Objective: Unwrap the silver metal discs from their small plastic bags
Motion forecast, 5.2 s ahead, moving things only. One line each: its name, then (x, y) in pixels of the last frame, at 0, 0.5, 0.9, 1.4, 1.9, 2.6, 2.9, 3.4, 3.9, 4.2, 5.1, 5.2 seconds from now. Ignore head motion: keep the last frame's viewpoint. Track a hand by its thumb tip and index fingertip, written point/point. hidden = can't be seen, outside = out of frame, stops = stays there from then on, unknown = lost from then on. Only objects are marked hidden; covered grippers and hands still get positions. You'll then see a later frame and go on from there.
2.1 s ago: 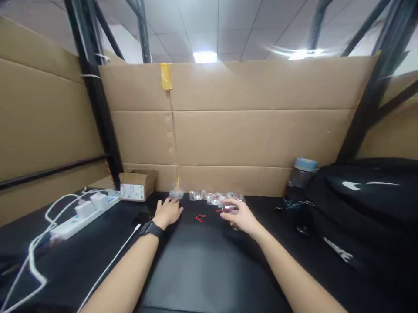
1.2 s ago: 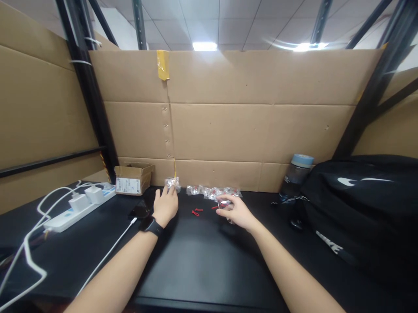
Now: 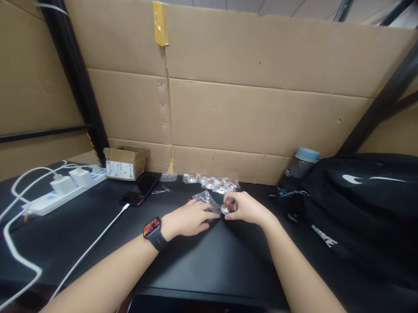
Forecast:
silver metal disc with red pins: (227, 208) (228, 211) (226, 215) (224, 213) (220, 214) (213, 205) (211, 205) (214, 202) (213, 204) (213, 201) (199, 186) (197, 185)
small clear plastic bag: (206, 200) (211, 204) (211, 207) (211, 208) (210, 207) (213, 212) (211, 211) (213, 199) (213, 203) (214, 201) (199, 184) (197, 183)
left hand: (208, 226)/(221, 219) (206, 227)/(219, 222) (202, 225)/(217, 225) (204, 225)/(217, 229) (198, 225)/(218, 228) (195, 223)/(218, 227) (195, 210)/(208, 209) (204, 202)/(203, 206) (200, 207)/(215, 205) (207, 207)/(212, 202) (194, 183)/(194, 180) (196, 188)/(195, 190)
right hand: (226, 219)/(225, 205) (225, 227)/(225, 213) (224, 233)/(225, 219) (219, 226)/(223, 221) (220, 221)/(217, 217) (216, 204)/(214, 199) (218, 205)/(215, 199) (220, 204)/(222, 207) (222, 206)/(219, 200) (218, 207)/(213, 197) (230, 218)/(224, 203) (231, 217)/(224, 204)

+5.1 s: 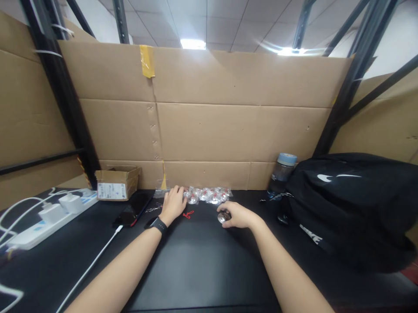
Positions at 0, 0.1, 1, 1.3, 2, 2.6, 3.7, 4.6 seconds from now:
silver metal disc: (223, 217) (222, 217) (212, 206) (208, 203) (203, 203) (201, 203) (205, 216) (197, 215)
small red pin: (190, 213) (190, 213) (197, 206) (202, 208) (199, 205) (198, 206) hidden (198, 213)
left hand: (187, 197)/(187, 193) (190, 201)/(189, 204) (197, 202)/(197, 206) (202, 208)/(203, 210) (202, 206)/(202, 207) (199, 207)/(201, 208) (203, 218)/(205, 216) (185, 217)/(186, 218)
right hand: (224, 228)/(217, 213) (225, 226)/(218, 214) (216, 215)/(210, 199) (212, 213)/(209, 198) (206, 214)/(205, 199) (203, 211)/(204, 204) (206, 212)/(205, 217) (225, 225)/(217, 217)

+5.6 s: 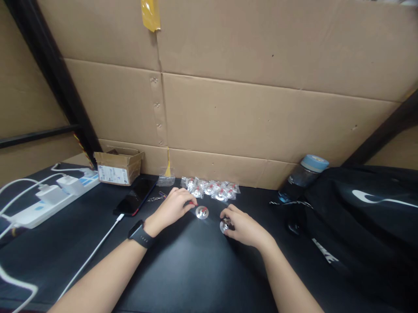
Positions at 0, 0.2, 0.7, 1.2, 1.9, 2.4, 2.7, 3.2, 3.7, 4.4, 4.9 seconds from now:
silver metal disc: (225, 226) (223, 229) (214, 208) (208, 209) (208, 210) (202, 214) (199, 216) (193, 208) (199, 208) (203, 210) (206, 209)
small red pin: (195, 206) (195, 205) (199, 201) (205, 206) (205, 208) hidden hidden hidden hidden hidden hidden
left hand: (195, 205)/(196, 206) (194, 203)/(197, 205) (200, 200)/(200, 202) (206, 208)/(208, 209) (204, 207)/(207, 208) (209, 217)/(210, 213) (208, 217)/(208, 217) (192, 204)/(193, 207) (199, 205)/(198, 209) (205, 208)/(205, 210) (205, 205)/(208, 206)
right hand: (229, 233)/(222, 220) (228, 241)/(220, 225) (217, 218)/(216, 202) (209, 219)/(212, 200) (211, 211)/(210, 209) (211, 212)/(209, 216) (210, 212)/(208, 218) (204, 213)/(201, 205) (213, 206)/(212, 210) (209, 210)/(206, 201) (205, 220)/(206, 205)

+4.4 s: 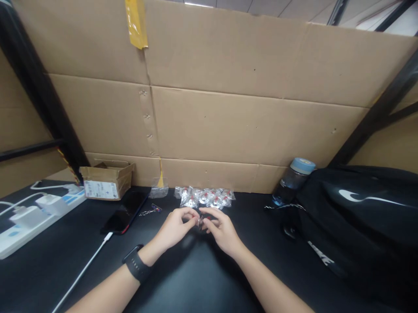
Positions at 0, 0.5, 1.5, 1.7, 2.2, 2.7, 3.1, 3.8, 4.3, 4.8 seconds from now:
small clear plastic bag: (159, 192) (159, 192) (189, 202) (198, 224) (205, 220) (205, 220) (205, 219) (206, 225) (208, 229) (206, 231)
silver metal disc: (202, 222) (204, 221) (215, 211) (220, 211) (219, 228) (216, 227) (211, 230) (210, 222) (208, 219) (205, 220)
silver metal disc: (198, 221) (200, 220) (213, 211) (217, 211) (217, 231) (214, 229) (211, 233) hidden hidden hidden
left hand: (199, 218)/(199, 220) (199, 215)/(203, 216) (187, 210)/(192, 201) (204, 237)/(204, 227) (207, 250)/(216, 241) (207, 255)/(217, 244) (206, 256)/(218, 245) (206, 260)/(217, 248) (203, 254)/(209, 252) (196, 226)/(199, 224)
right hand: (203, 220)/(200, 212) (200, 232)/(200, 215) (210, 219)/(210, 206) (214, 218)/(214, 205) (218, 241)/(215, 224) (216, 238)/(214, 223) (219, 236)/(211, 226) (215, 230)/(210, 219) (212, 225)/(206, 215) (217, 225)/(213, 220)

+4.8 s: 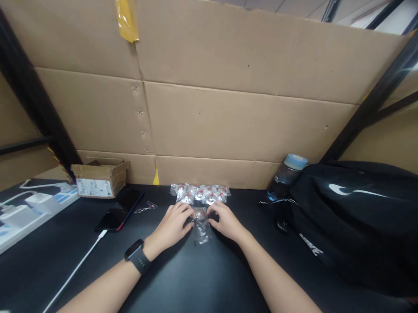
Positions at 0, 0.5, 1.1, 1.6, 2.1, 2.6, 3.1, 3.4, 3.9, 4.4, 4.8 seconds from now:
small clear plastic bag: (201, 226) (196, 222) (198, 212) (200, 211) (198, 211) (197, 214) (197, 219) (197, 218) (197, 217) (199, 216) (195, 210)
left hand: (191, 222)/(194, 219) (190, 221)/(191, 221) (189, 213)/(190, 203) (193, 222)/(204, 216) (188, 219)/(198, 210) (186, 218)/(196, 208) (188, 213)/(193, 203) (190, 215)/(192, 202) (193, 214)/(191, 203) (190, 215)/(190, 207) (189, 213)/(190, 212)
right hand: (212, 220)/(208, 216) (204, 226)/(202, 222) (207, 211)/(207, 216) (208, 210)/(208, 205) (205, 216)/(200, 208) (206, 222)/(201, 213) (207, 217)/(203, 206) (206, 217)/(205, 205) (206, 218)/(204, 202) (211, 215)/(207, 206) (200, 227)/(193, 217)

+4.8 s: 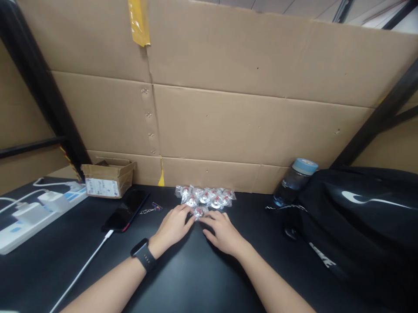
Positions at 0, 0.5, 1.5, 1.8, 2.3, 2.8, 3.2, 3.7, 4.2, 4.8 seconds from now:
small clear plastic bag: (200, 213) (200, 206) (202, 207) (202, 207) (202, 207) (202, 207) (202, 207) (202, 207) (200, 208) (214, 216)
silver metal disc: (200, 213) (200, 206) (202, 207) (202, 207) (202, 207) (202, 207) (202, 207) (202, 207) (200, 208) (215, 215)
left hand: (194, 216)/(195, 215) (194, 223)/(199, 214) (162, 265)/(167, 250) (163, 264)/(169, 242) stops
right hand: (205, 231)/(198, 221) (202, 227)/(201, 211) unknown

